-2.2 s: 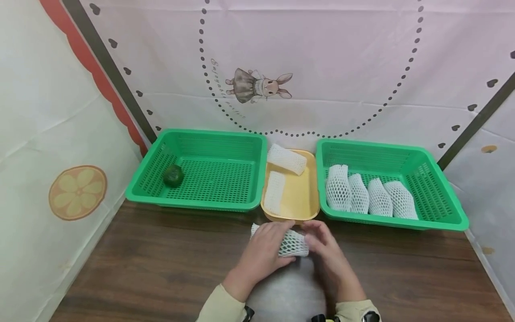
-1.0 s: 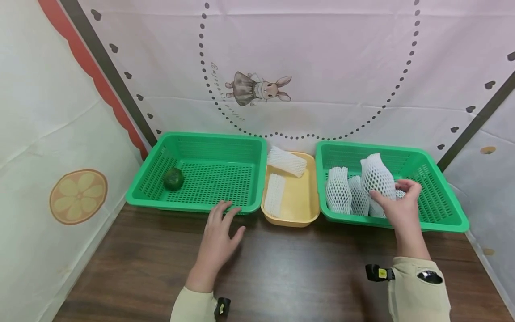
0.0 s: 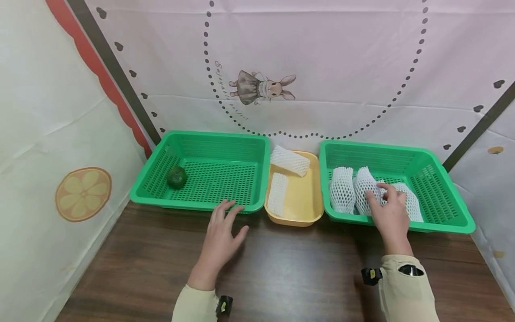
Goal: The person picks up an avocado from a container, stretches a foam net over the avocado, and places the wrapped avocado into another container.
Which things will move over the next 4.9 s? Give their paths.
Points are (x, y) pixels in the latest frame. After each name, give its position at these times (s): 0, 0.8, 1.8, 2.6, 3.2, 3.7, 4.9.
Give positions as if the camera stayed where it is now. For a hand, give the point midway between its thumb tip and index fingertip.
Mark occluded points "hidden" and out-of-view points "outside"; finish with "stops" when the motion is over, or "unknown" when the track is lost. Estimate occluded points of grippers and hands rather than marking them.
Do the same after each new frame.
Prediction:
green avocado: (177, 177) (178, 176) (181, 178) (190, 190) (250, 229) (266, 240) (278, 249)
left hand: (236, 215) (173, 174) (182, 185) (186, 194) (240, 233) (255, 245) (248, 241)
right hand: (364, 186) (358, 218) (308, 205) (297, 197) (283, 196) (284, 197) (266, 204)

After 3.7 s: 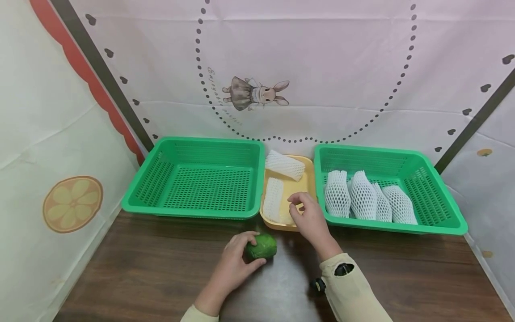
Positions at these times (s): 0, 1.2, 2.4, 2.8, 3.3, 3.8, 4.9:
green avocado: (262, 247) (274, 256) (274, 256) (274, 256) (274, 256) (276, 257) (284, 246)
white foam net sleeve: (274, 199) (273, 198) (287, 188) (273, 235) (269, 243) (246, 243) (258, 249)
left hand: (251, 252) (244, 248) (232, 251) (255, 244) (244, 244) (227, 243) (245, 249)
right hand: (279, 202) (262, 209) (287, 187) (285, 231) (276, 237) (263, 254) (274, 243)

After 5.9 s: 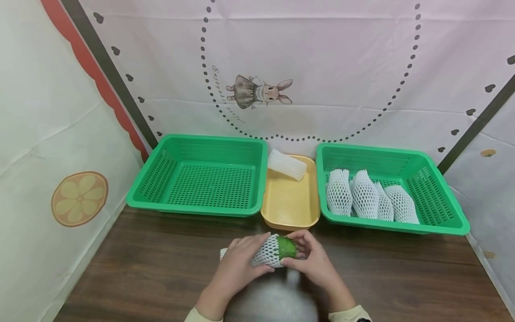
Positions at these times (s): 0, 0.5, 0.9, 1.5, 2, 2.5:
white foam net sleeve: (262, 251) (258, 247) (259, 251) (261, 251) (266, 252) (277, 256)
left hand: (262, 250) (264, 245) (273, 248) (279, 248) (286, 253) (291, 262)

